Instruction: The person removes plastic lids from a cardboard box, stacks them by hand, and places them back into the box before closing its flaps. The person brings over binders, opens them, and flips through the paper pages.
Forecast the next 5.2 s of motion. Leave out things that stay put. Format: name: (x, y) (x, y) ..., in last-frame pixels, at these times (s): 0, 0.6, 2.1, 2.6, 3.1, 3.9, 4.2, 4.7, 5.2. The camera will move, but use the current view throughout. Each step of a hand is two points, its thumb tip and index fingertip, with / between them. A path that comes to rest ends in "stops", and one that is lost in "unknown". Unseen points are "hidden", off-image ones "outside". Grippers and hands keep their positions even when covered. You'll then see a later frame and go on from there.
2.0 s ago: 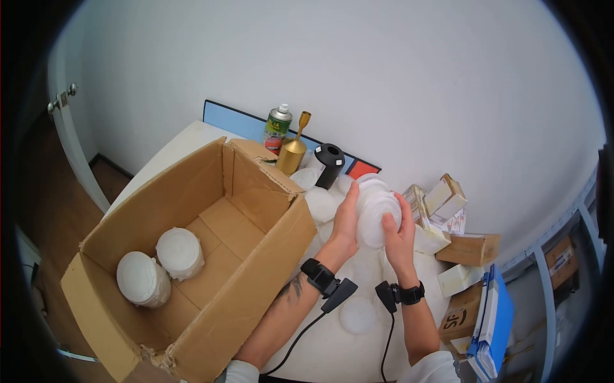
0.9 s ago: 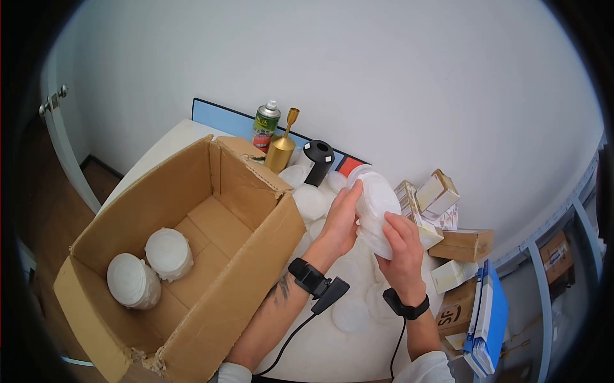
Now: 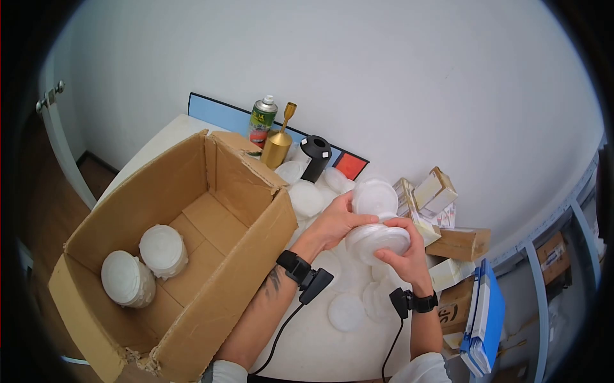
tall stack of translucent plastic lids: (377, 220) (381, 209) (387, 206) (392, 209) (394, 207) (398, 216) (397, 220) (390, 219) (391, 213)
left hand: (377, 215)/(374, 195) (372, 199)/(367, 182) (368, 180)/(385, 187) (381, 192)/(394, 195) (377, 186)/(389, 189) (381, 191)/(394, 200) (386, 196)/(391, 208) (387, 201)/(394, 199) (376, 185)/(402, 193)
right hand: (375, 253)/(387, 223) (402, 228)/(403, 210) (370, 236)/(406, 208) (373, 231)/(413, 212) (377, 231)/(414, 218) (388, 244)/(421, 218) (387, 251)/(417, 222) (383, 249)/(415, 220) (372, 241)/(415, 209)

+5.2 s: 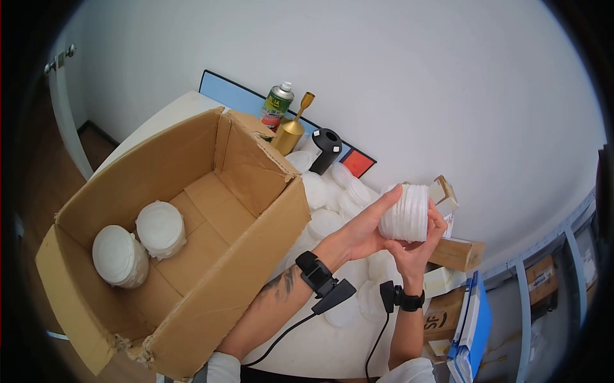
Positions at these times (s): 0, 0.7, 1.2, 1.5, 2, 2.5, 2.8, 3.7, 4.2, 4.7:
tall stack of translucent plastic lids: (405, 213) (197, 175) (204, 196) (211, 220) (203, 201) (202, 187) (217, 189) (209, 190) (218, 179) (218, 179)
left hand: (396, 182)/(416, 195) (388, 222)/(399, 233) (371, 215)/(382, 228) (380, 219)/(390, 230) (376, 219)/(383, 228) (414, 236)/(410, 243) (406, 244)/(400, 247) (406, 240)/(396, 242) (387, 229)/(380, 229) (348, 221)/(342, 217)
right hand: (382, 239)/(427, 211) (201, 204)/(198, 139) (201, 219)/(214, 167) (224, 242)/(233, 200) (202, 253)/(235, 238) (220, 211)/(233, 198) (229, 197)/(232, 160) (228, 205)/(213, 170) (235, 175)/(234, 148) (348, 198)/(361, 175)

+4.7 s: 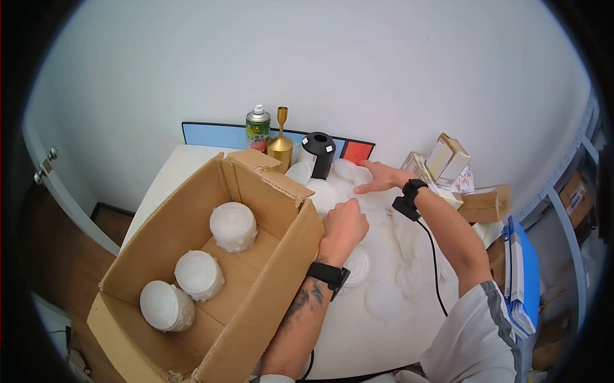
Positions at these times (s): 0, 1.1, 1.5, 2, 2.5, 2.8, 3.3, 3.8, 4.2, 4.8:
short stack of translucent plastic lids: (357, 174) (352, 161) (187, 265) (201, 262) (192, 266) (180, 270) (194, 256) (189, 261) (193, 262) (194, 260)
left hand: (361, 215)/(354, 213) (365, 220)/(366, 221) (357, 224)/(356, 224) (387, 213)/(381, 219) (385, 217)/(376, 221) (383, 214)/(376, 216) (364, 201)/(359, 199) (343, 205)/(338, 199) (327, 217)/(323, 208) (305, 225)/(301, 212)
right hand: (356, 192)/(363, 163) (340, 186)/(341, 140) (192, 284)/(179, 238) (212, 290)/(184, 240) (197, 281)/(176, 249) (177, 287)/(164, 251) (212, 281)/(189, 247) (199, 282)/(179, 250) (205, 282)/(184, 253) (208, 280)/(182, 250)

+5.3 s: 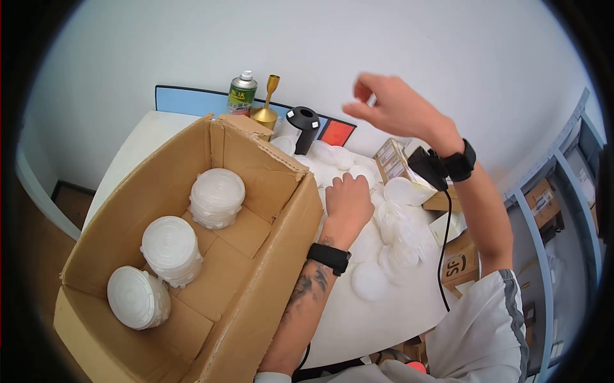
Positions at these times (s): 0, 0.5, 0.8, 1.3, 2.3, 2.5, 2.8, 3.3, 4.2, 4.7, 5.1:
medium stack of translucent plastic lids: (396, 228) (396, 228) (414, 240) (417, 240) (421, 248) (434, 245) (449, 228) (436, 223) (431, 214) (428, 218) (416, 180)
left hand: (365, 197)/(357, 191) (411, 241)/(398, 225) (405, 249)/(402, 220) (410, 227)/(410, 208) (413, 217)/(406, 221) (421, 208)/(416, 211) (443, 212)/(442, 210) (435, 203)/(438, 208) (421, 193)/(429, 196) (420, 189)/(440, 198) (399, 194)/(436, 173)
right hand: (351, 115)/(368, 106) (426, 234)/(434, 235) (420, 248)/(422, 240) (422, 242)/(421, 240) (407, 266)/(426, 243) (416, 259)/(434, 239) (431, 249)/(453, 223) (429, 248)/(441, 215) (440, 232)/(454, 203) (422, 242)/(441, 201) (401, 245)/(426, 150)

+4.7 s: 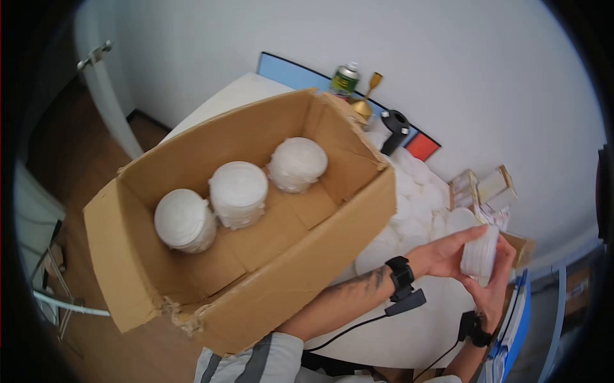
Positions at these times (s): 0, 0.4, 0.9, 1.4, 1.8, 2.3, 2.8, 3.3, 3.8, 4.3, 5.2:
medium stack of translucent plastic lids: (480, 255) (487, 201) (204, 248) (220, 269) (234, 249) stops
small stack of white plastic lids: hidden hidden hidden hidden hidden hidden hidden hidden (425, 208) (427, 205) (456, 233)
few clear plastic lids: hidden hidden hidden hidden hidden hidden hidden hidden (457, 242) (459, 256) (442, 283)
left hand: (483, 223)/(496, 241) (465, 215)/(501, 210) (469, 198)/(485, 221) (394, 147)/(415, 162) (357, 141)/(373, 152) (349, 149)/(355, 156) (342, 157)/(338, 160) (456, 193)/(449, 192) (418, 255)/(425, 227) (440, 248)/(439, 227) (456, 216)/(454, 211)
right hand: (466, 276)/(496, 244) (455, 254)/(499, 176) (232, 271)/(195, 229) (225, 248)/(212, 253) (240, 239)/(227, 248) (254, 233)/(247, 229) (241, 202)/(214, 186) (379, 122)/(391, 107) (447, 252)/(468, 251) (450, 268)/(467, 262) (434, 303)/(447, 279)

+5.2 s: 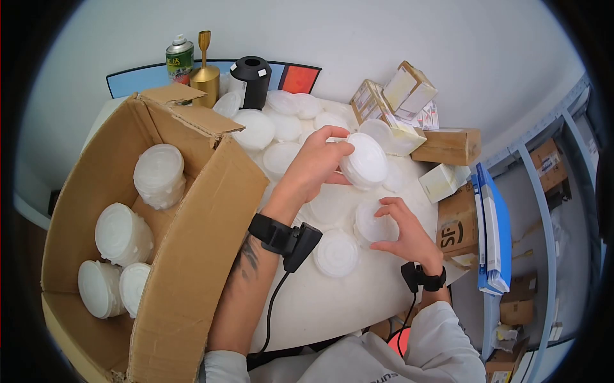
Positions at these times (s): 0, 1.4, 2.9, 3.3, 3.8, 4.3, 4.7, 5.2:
small stack of white plastic lids: (364, 160) (363, 164) (372, 171) (403, 137) (138, 210) (162, 234) (158, 236) (172, 238)
few clear plastic lids: (376, 221) (408, 210) (382, 173) (411, 135) (126, 208) (156, 236) (153, 240) (166, 240)
left hand: (350, 143)/(349, 136) (353, 148)/(348, 139) (376, 163)/(365, 146) (375, 118)/(360, 105) (276, 115)/(295, 108) (189, 112)/(206, 102) (169, 114)/(183, 106) (165, 121)/(176, 118)
right hand: (377, 246)/(380, 215) (423, 216)/(405, 198) (371, 196)/(388, 171) (395, 159)/(413, 115) (149, 243)/(111, 195) (175, 235)/(137, 233) (163, 235)/(132, 227) (155, 224)/(150, 222)

